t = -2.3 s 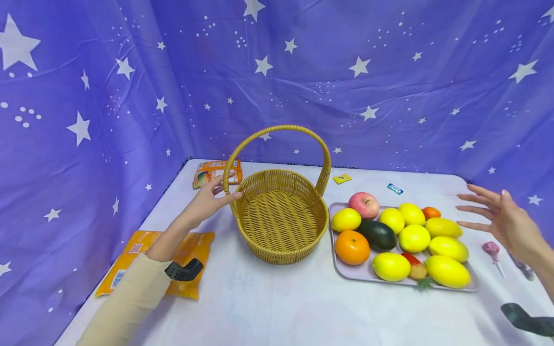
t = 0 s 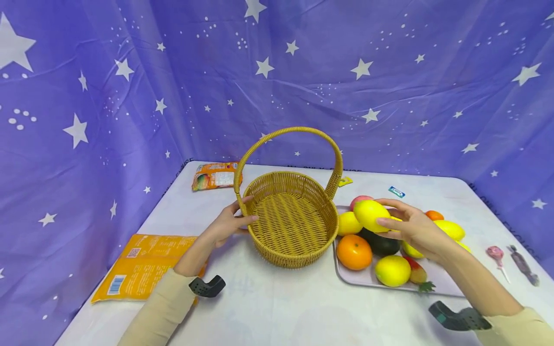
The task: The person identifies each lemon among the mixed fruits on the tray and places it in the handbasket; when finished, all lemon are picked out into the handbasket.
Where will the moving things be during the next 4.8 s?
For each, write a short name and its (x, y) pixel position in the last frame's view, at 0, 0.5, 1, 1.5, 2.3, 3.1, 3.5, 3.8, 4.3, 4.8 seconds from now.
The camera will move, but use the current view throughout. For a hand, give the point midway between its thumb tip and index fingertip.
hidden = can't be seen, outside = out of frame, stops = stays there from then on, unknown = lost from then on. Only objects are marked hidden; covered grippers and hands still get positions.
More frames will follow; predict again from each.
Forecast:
yellow lemon: (372, 215) (293, 211) (264, 222) (268, 217) stops
yellow lemon: (393, 271) (393, 271) (393, 271) (393, 271) (393, 271) (395, 269) (392, 271) (392, 270) (391, 271) (393, 258)
right hand: (379, 213) (296, 208) (267, 217) (274, 216) (391, 225) (402, 269) (395, 274) (395, 273) (391, 272) (394, 258)

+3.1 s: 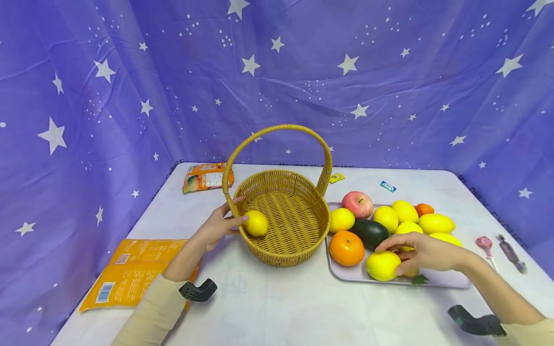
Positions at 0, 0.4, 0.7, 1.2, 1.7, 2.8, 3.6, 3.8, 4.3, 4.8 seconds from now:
yellow lemon: (383, 265) (381, 268) (381, 269) (380, 267) (381, 255) (256, 234) (247, 231) stops
right hand: (393, 264) (386, 270) (386, 268) (382, 267) (384, 254) (262, 231) (327, 208) (337, 214) (339, 225) (342, 224)

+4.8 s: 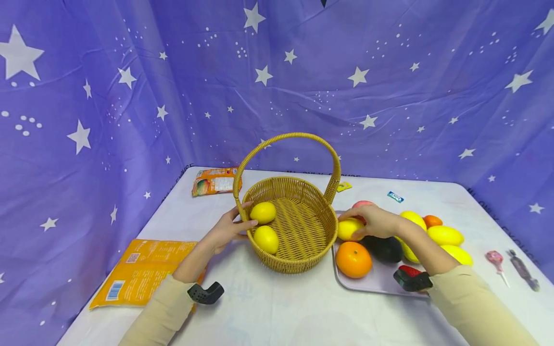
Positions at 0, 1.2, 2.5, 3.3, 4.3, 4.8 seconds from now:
yellow lemon: (350, 229) (277, 247) stops
yellow lemon: (457, 256) (457, 256) (457, 256) (453, 261) (338, 227) (293, 230)
right hand: (349, 231) (276, 246) (423, 229) (458, 260) (345, 224) (293, 226)

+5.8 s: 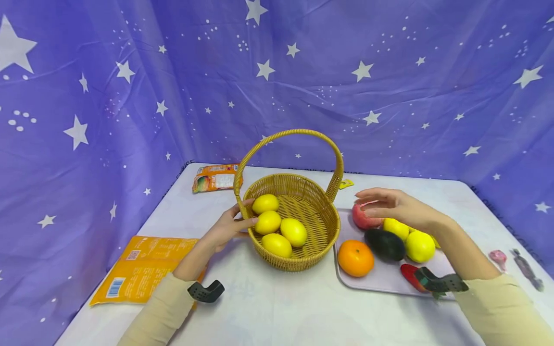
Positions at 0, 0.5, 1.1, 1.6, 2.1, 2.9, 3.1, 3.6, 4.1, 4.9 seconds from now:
yellow lemon: (420, 246) (420, 246) (422, 247) (419, 227) (335, 224) (298, 246) stops
right hand: (366, 206) (432, 228) (422, 243) (424, 224) (339, 221) (302, 243) (308, 239) (379, 211) (447, 219) (454, 234)

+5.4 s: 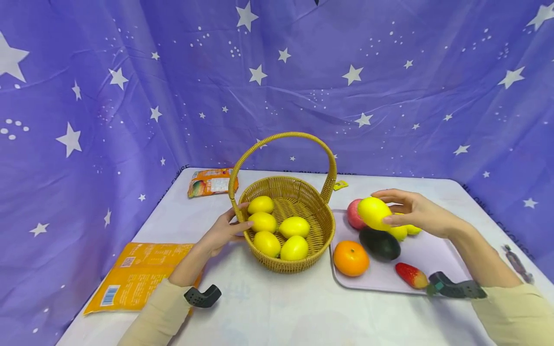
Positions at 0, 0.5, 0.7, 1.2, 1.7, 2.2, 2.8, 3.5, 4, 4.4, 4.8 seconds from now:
yellow lemon: (376, 213) (302, 204) (294, 204) (281, 212) (283, 207) stops
yellow lemon: (412, 229) (412, 229) (412, 229) (412, 229) (412, 229) (412, 229) (410, 222) (396, 197) (323, 210) (291, 206) (287, 212)
right hand: (383, 210) (307, 201) (297, 200) (286, 211) (322, 198) (405, 202) (413, 217) (404, 195) (327, 206) (293, 203) (293, 202)

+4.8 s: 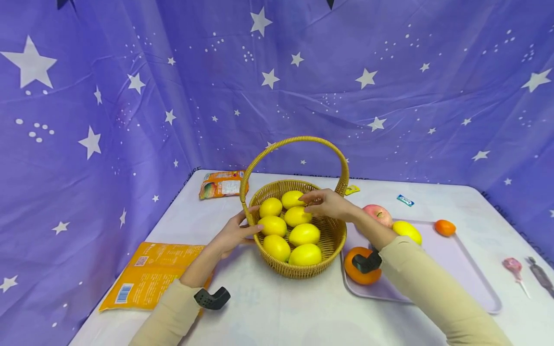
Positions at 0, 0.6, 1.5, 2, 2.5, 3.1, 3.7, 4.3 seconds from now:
yellow lemon: (406, 232) (406, 232) (406, 235) (413, 215) (350, 213) (321, 217) (323, 218) (320, 214)
right hand: (304, 206) (349, 198) (411, 231) (419, 213) (353, 207) (319, 215) (326, 209) (326, 208)

